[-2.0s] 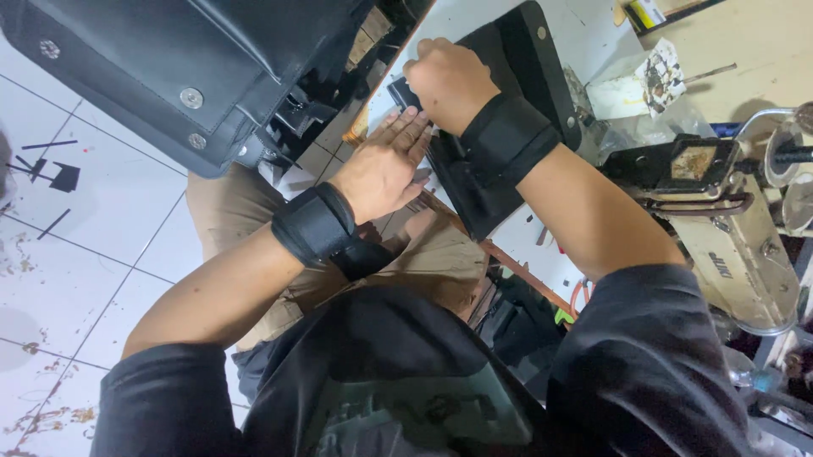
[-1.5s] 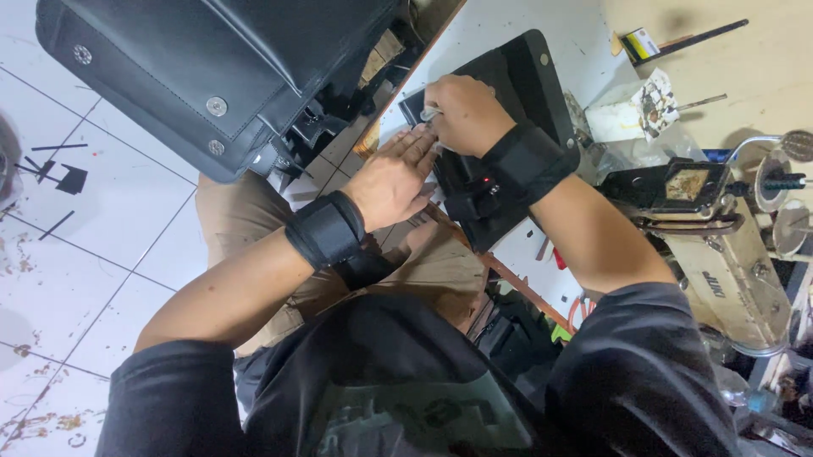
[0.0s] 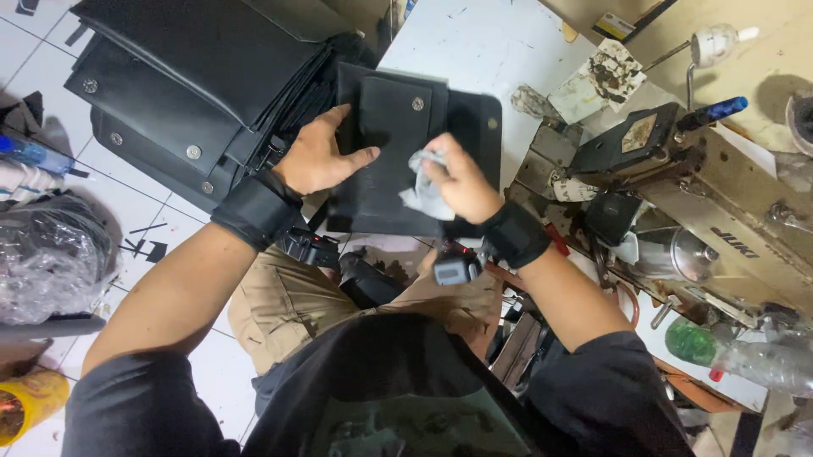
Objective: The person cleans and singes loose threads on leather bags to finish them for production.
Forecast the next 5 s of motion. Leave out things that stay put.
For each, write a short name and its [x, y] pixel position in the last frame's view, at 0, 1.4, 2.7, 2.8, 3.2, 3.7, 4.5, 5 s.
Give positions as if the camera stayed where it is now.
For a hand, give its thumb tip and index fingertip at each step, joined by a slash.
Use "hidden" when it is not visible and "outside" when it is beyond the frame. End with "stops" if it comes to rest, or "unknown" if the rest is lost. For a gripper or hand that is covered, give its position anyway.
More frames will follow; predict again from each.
black leather organizer pouch with snap flap: [406, 152] [405, 174] [403, 176] [402, 174] [392, 167] [399, 162] stops
white wiping cloth: [427, 185] [405, 84] [426, 174] [419, 176] [387, 179] [328, 193] [313, 202] [310, 201]
left hand: [373, 151]/[344, 105] [387, 186]/[377, 122] [376, 170]/[382, 111] [376, 168]/[384, 110] [358, 164]/[379, 108] [354, 147]/[380, 116] [358, 151]/[384, 114] [358, 149]/[383, 110]
right hand: [426, 163]/[428, 155] [416, 88]/[406, 86] [432, 178]/[428, 174] [432, 179]/[423, 173] [398, 185]/[385, 182] [343, 203]/[322, 196] [331, 221]/[326, 208] [327, 226]/[325, 214]

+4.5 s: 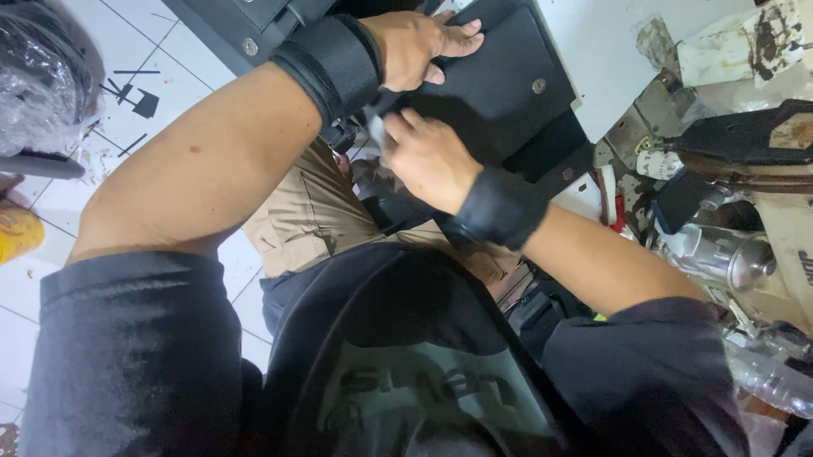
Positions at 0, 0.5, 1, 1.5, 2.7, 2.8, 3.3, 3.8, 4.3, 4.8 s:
black leather organizer pouch with snap flap: [489, 108] [489, 108] [490, 104] [494, 106] [490, 96] [489, 94] [505, 81] [511, 74] [517, 67] [502, 78]
white wiping cloth: [380, 132] [375, 129] [367, 132] [370, 132] [381, 143] [395, 144] [410, 126] [417, 127] [449, 109] [542, 116]
left hand: [438, 79]/[482, 39] [438, 75]/[483, 32] [439, 77]/[485, 33] [441, 78]/[484, 37] [427, 80]/[476, 26] [429, 82]/[473, 25] [441, 76]/outside unknown
right hand: [395, 160]/[393, 143] [388, 165]/[389, 150] [384, 152]/[385, 139] [385, 138]/[385, 122] [392, 167]/[392, 152] [404, 167]/[406, 156] [417, 145]/[416, 133] [425, 152]/[424, 139] [451, 120]/[452, 113] [551, 128]/[544, 114]

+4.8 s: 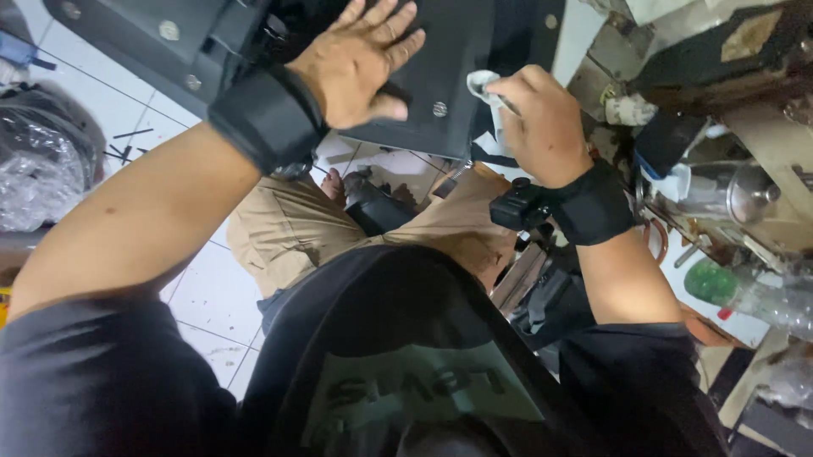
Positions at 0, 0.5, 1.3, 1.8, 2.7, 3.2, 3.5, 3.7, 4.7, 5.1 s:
black leather organizer pouch with snap flap: [445, 70] [457, 73] [443, 47] [443, 37] [434, 41] [438, 35] [435, 36] [435, 34] [433, 44] [440, 39]
white wiping cloth: [488, 99] [490, 125] [474, 123] [481, 49] [471, 62] [476, 38] [469, 89] [483, 27] [478, 10] [486, 71]
left hand: [398, 104]/[418, 24] [406, 127]/[431, 56] [371, 89]/[393, 15] [373, 101]/[395, 31] [371, 107]/[398, 39] stops
right hand: [500, 110]/[490, 97] [495, 138]/[491, 126] [473, 128]/[473, 111] [482, 37]/[487, 29] [476, 51]/[481, 44] [475, 52]/[489, 35] [472, 81]/[478, 78] [482, 27]/[492, 16] outside [484, 50]/[484, 44]

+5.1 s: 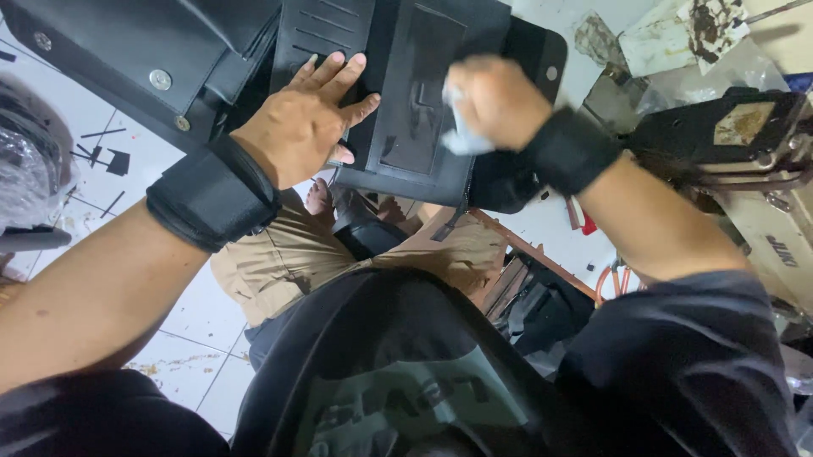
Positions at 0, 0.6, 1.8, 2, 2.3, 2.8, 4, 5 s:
black leather organizer pouch with snap flap: [413, 95] [414, 95] [413, 92] [417, 90] [415, 93] [408, 96] [411, 94] [400, 116]
white wiping cloth: [460, 124] [455, 113] [450, 165] [458, 178] [471, 100] [478, 62] [482, 52] [429, 50]
left hand: [347, 159]/[375, 95] [349, 160]/[376, 96] [348, 154]/[383, 93] [350, 154]/[384, 91] [350, 158]/[379, 97] [350, 158]/[377, 100] [349, 159]/[381, 101] [322, 108]/[312, 24]
right hand: [457, 104]/[457, 98] [455, 106]/[457, 105] [446, 154]/[441, 143] [454, 173]/[449, 161] [474, 88]/[471, 81] [471, 45]/[477, 29] [482, 29]/[482, 18] [425, 20]/outside

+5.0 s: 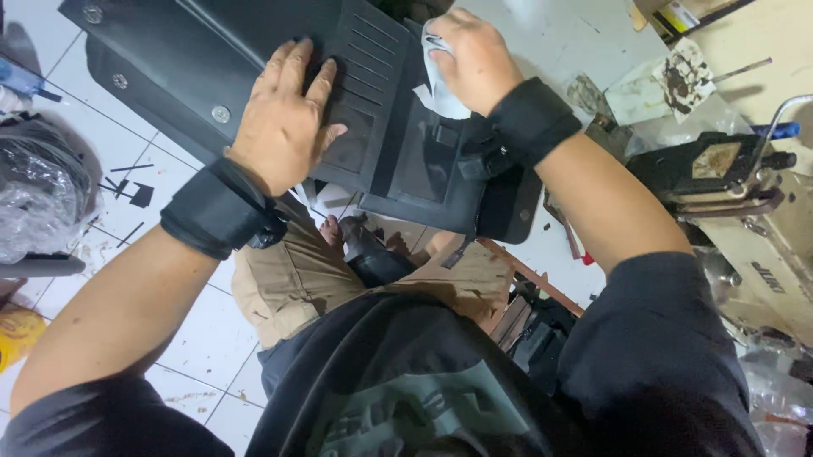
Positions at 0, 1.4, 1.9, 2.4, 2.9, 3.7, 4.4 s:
black leather organizer pouch with snap flap: [413, 140] [422, 136] [409, 117] [410, 131] [401, 122] [400, 115] [401, 114]
white wiping cloth: [440, 79] [550, 127] [501, 98] [514, 201] [519, 183] [534, 147] [546, 141]
left hand: [341, 133]/[334, 59] [360, 132]/[364, 69] [379, 172]/[401, 101] [370, 161]/[405, 98] [367, 158]/[403, 94] stops
right hand: [436, 52]/[432, 34] [546, 118]/[535, 102] [503, 80]/[496, 75] [502, 210]/[492, 197] [515, 168]/[506, 163] [525, 149]/[516, 144] [549, 117]/[541, 112]

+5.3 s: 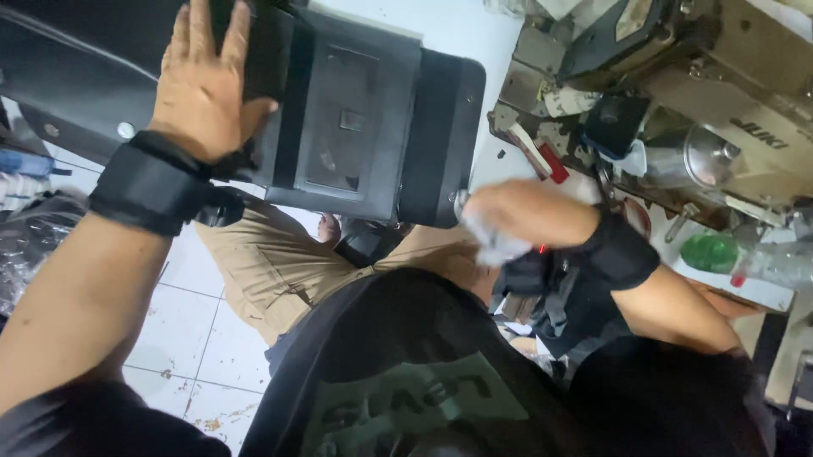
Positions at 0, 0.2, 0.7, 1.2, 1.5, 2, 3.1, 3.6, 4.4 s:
black leather organizer pouch with snap flap: [343, 121] [337, 126] [375, 102] [375, 158] [365, 150] [365, 154] [346, 129] [368, 133] [362, 110]
white wiping cloth: [490, 235] [495, 136] [499, 121] [503, 104] stops
left hand: [271, 108]/[247, 11] [258, 72]/outside [245, 116]/[229, 114] [305, 206]/[274, 190] [285, 205]/[265, 192] [302, 207]/[279, 189] [264, 110]/[251, 45] [289, 67]/[279, 61] [245, 14]/[227, 20]
right hand: [482, 219]/[471, 216] [495, 130]/[483, 113] [483, 103]/[508, 68] [492, 138]/[496, 129] [501, 136]/[503, 125] [497, 164]/[500, 155] [459, 167]/[468, 154] [484, 170]/[493, 158] [551, 172]/[561, 157]

